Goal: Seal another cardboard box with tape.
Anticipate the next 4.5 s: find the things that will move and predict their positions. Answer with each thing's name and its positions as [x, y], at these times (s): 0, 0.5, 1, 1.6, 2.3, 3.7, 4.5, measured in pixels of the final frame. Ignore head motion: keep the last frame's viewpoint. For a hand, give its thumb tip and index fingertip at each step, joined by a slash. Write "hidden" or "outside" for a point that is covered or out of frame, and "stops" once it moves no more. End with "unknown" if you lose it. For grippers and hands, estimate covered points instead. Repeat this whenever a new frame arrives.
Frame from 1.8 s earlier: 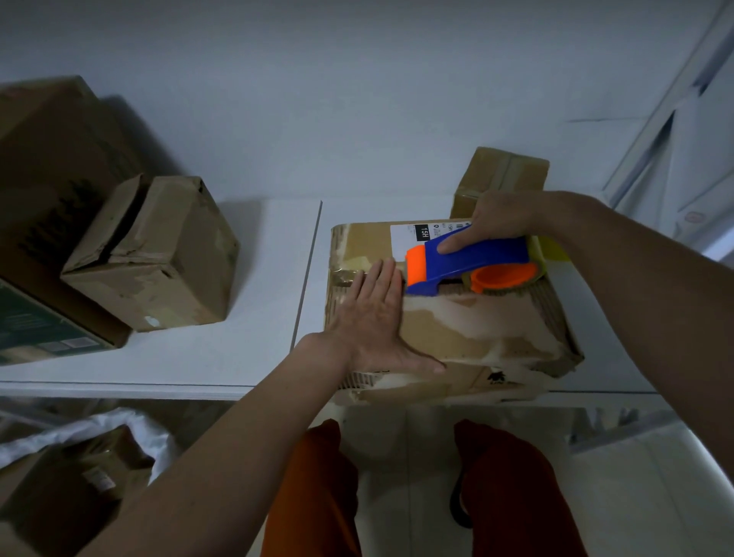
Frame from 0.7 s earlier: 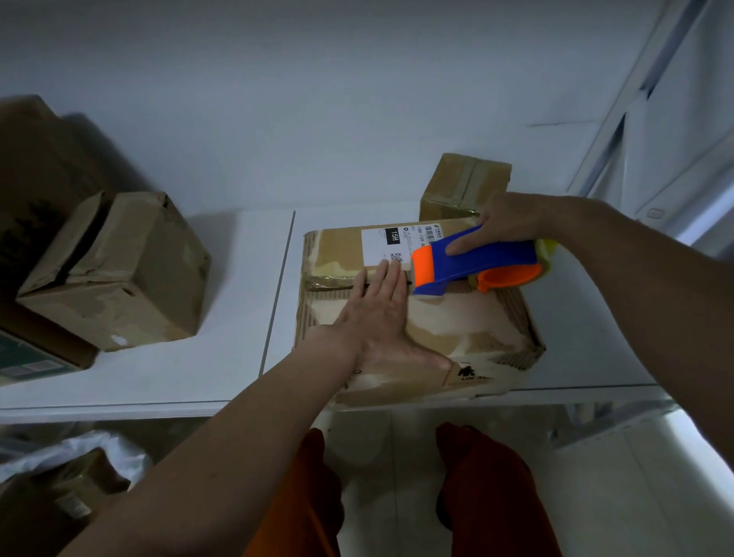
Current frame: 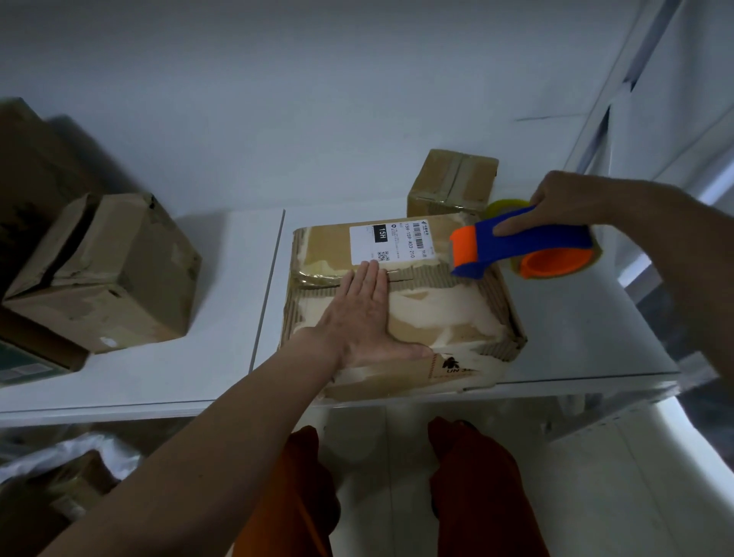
worn cardboard box with white label: [401, 306] [401, 306] [367, 292] [357, 281] [368, 280] [366, 272] [365, 269]
blue and orange tape dispenser: [524, 245] [527, 252] [500, 264] [479, 286] [506, 302] [507, 340] [532, 357]
left hand: [427, 351]/[382, 264] [522, 326]/[434, 251] [464, 337]/[410, 253] [441, 332]/[407, 256] [441, 323]/[407, 254] [436, 287]/[434, 260] [438, 287]/[433, 255]
right hand: [494, 233]/[542, 232] [493, 238]/[539, 237] [475, 242]/[517, 249] [464, 259]/[467, 281] [494, 276]/[493, 292] [502, 320]/[495, 338] [517, 335]/[527, 359]

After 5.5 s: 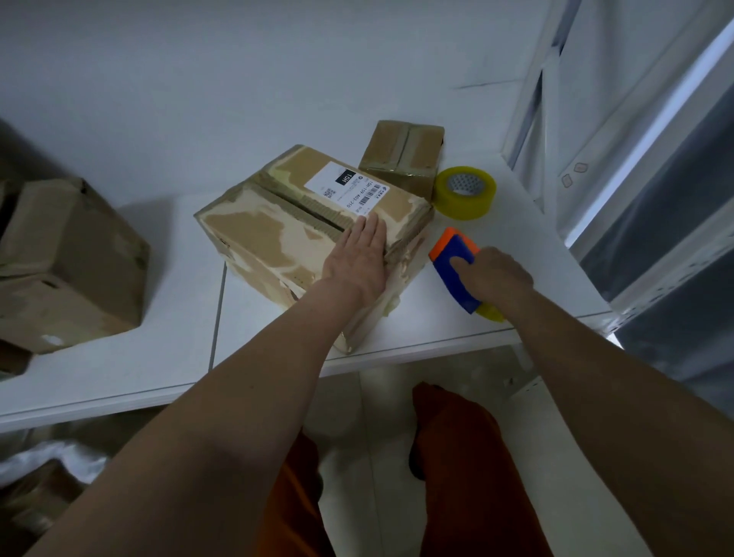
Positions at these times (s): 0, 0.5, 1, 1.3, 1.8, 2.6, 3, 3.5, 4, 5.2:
left hand: [385, 253]/[379, 211] [380, 270]/[356, 213] [360, 279]/[345, 232] [354, 289]/[353, 242] [311, 306]/[332, 281] [342, 259]/[331, 227] [337, 216]/[308, 190] [318, 214]/[305, 189] [323, 161]/[293, 168] [402, 282]/[411, 240]
right hand: [456, 254]/[477, 267] [453, 276]/[454, 262] [371, 277]/[356, 247] [368, 282]/[359, 236] [354, 297]/[340, 275] [357, 252]/[346, 241] [351, 231]/[343, 227] [342, 223]/[323, 197] [346, 229]/[321, 198] [451, 279]/[457, 287]

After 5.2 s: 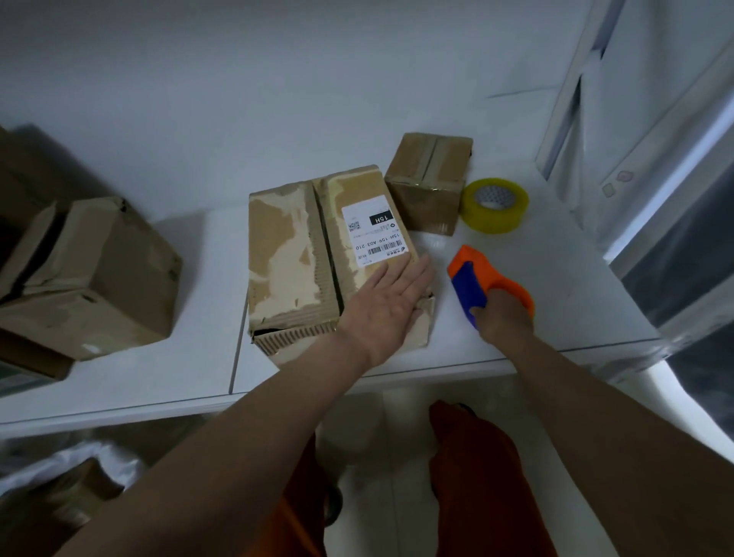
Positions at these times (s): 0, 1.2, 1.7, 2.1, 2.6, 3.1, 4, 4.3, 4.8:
blue and orange tape dispenser: [489, 288] [404, 354] [379, 337] [357, 309] [359, 302] [358, 301] [412, 288] [412, 284] [414, 290]
left hand: [423, 305]/[433, 260] [327, 315]/[343, 316] [227, 331]/[231, 333] [215, 333]/[219, 331] [234, 330]/[239, 329] [234, 343]/[235, 334] [272, 329]/[270, 313] [277, 337]/[274, 312] [324, 314]/[324, 299]
right hand: [476, 299]/[484, 307] [388, 413]/[396, 391] [336, 382]/[364, 349] [290, 318]/[355, 313] [293, 308]/[347, 300] [292, 309]/[347, 301] [347, 306]/[396, 292] [349, 300]/[397, 276] [358, 305]/[397, 285]

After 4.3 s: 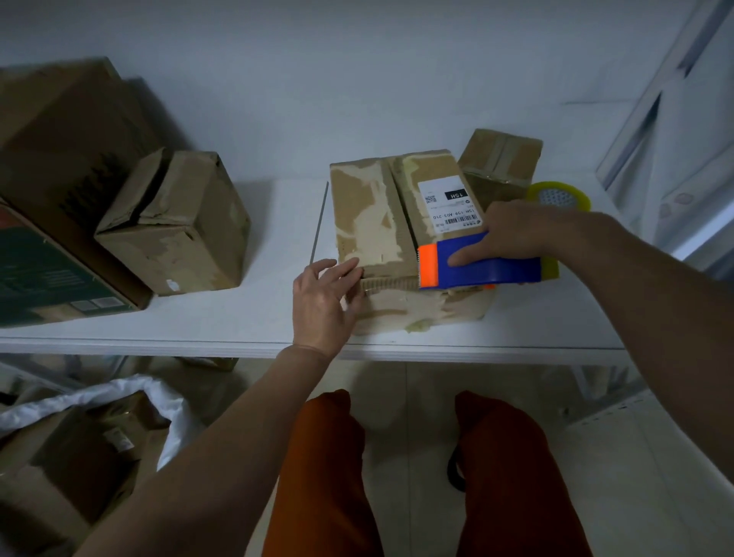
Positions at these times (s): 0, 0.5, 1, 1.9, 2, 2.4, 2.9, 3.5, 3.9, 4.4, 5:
worn cardboard box with white label: [407, 239] [409, 237] [407, 236] [411, 230] [407, 229] [395, 232] stops
blue and orange tape dispenser: [487, 261] [489, 265] [544, 258] [596, 251] [586, 252] [561, 265] [556, 267] [599, 269] [597, 267] [557, 265] [553, 278]
left hand: [359, 291]/[360, 268] [405, 276]/[404, 263] [407, 277]/[401, 257] [457, 268]/[453, 236] [456, 268]/[449, 239] [427, 279]/[428, 252] [474, 266]/[475, 229] [473, 269]/[472, 231] [478, 272]/[475, 228] [480, 270]/[480, 228] [480, 271]/[474, 223]
right hand: [443, 260]/[481, 248] [450, 266]/[477, 258] [502, 257]/[550, 253] [557, 249]/[607, 254] [546, 249]/[595, 247] [527, 260]/[571, 263] [526, 263]/[576, 270] [581, 268]/[606, 280] [553, 270]/[604, 266] [531, 261]/[558, 241] [534, 273]/[549, 285]

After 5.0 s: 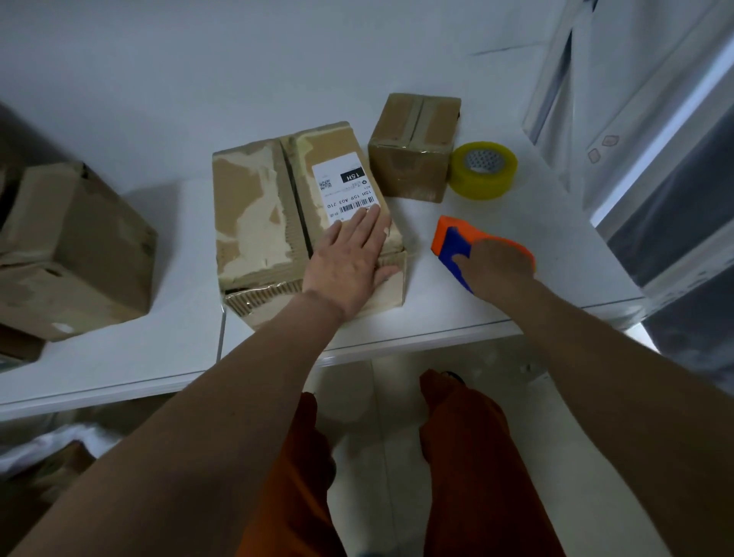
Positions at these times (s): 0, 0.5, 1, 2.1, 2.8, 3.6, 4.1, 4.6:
worn cardboard box with white label: [306, 223] [306, 223] [306, 223] [306, 223] [306, 222] [277, 244] [288, 258] [269, 261]
blue and orange tape dispenser: [479, 253] [456, 265] stops
left hand: [397, 260]/[384, 206] [400, 268]/[381, 207] [381, 258]/[382, 207] [277, 283]/[281, 249] [223, 251]/[209, 228] [334, 260]/[296, 226] [289, 322]/[309, 272] [200, 303]/[237, 244]
right hand: [459, 250]/[478, 260] [457, 241]/[447, 250] [398, 232]/[388, 223] [334, 274]/[328, 244] [391, 208]/[382, 207] [357, 265]/[339, 273] [366, 222]/[382, 214] [341, 263]/[355, 275]

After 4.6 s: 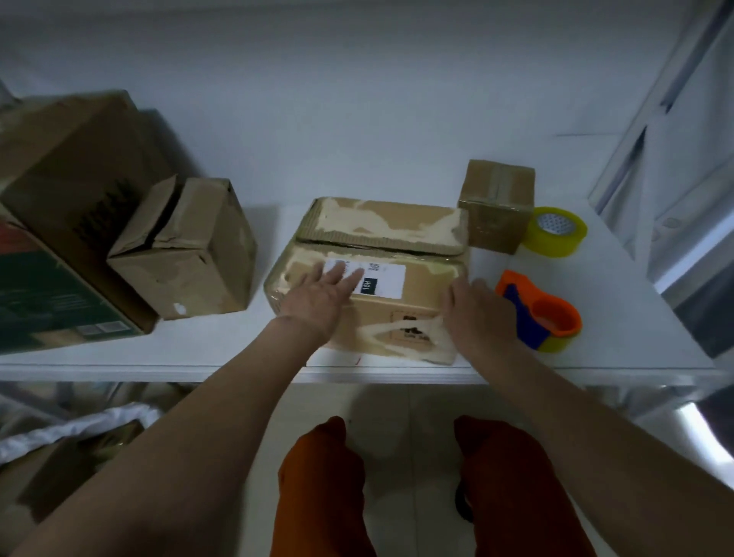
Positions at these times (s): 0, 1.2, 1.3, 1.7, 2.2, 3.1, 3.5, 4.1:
worn cardboard box with white label: [373, 278] [431, 267] stops
blue and orange tape dispenser: [539, 311] [539, 311] [539, 311] [546, 312] [597, 295] [526, 372] [494, 367] [493, 356]
left hand: [323, 302]/[361, 258] [479, 316]/[484, 267] [502, 312]/[505, 267] [474, 308]/[516, 273] [480, 315]/[492, 285] [443, 320]/[459, 320] [409, 321]/[419, 324] [354, 305]/[365, 308]
right hand: [451, 285]/[458, 298] [552, 274]/[546, 276] [546, 297]/[548, 299] [511, 320]/[527, 312] [576, 321]/[600, 333] [534, 379]/[519, 381] [472, 350]/[472, 358] [465, 338]/[504, 351]

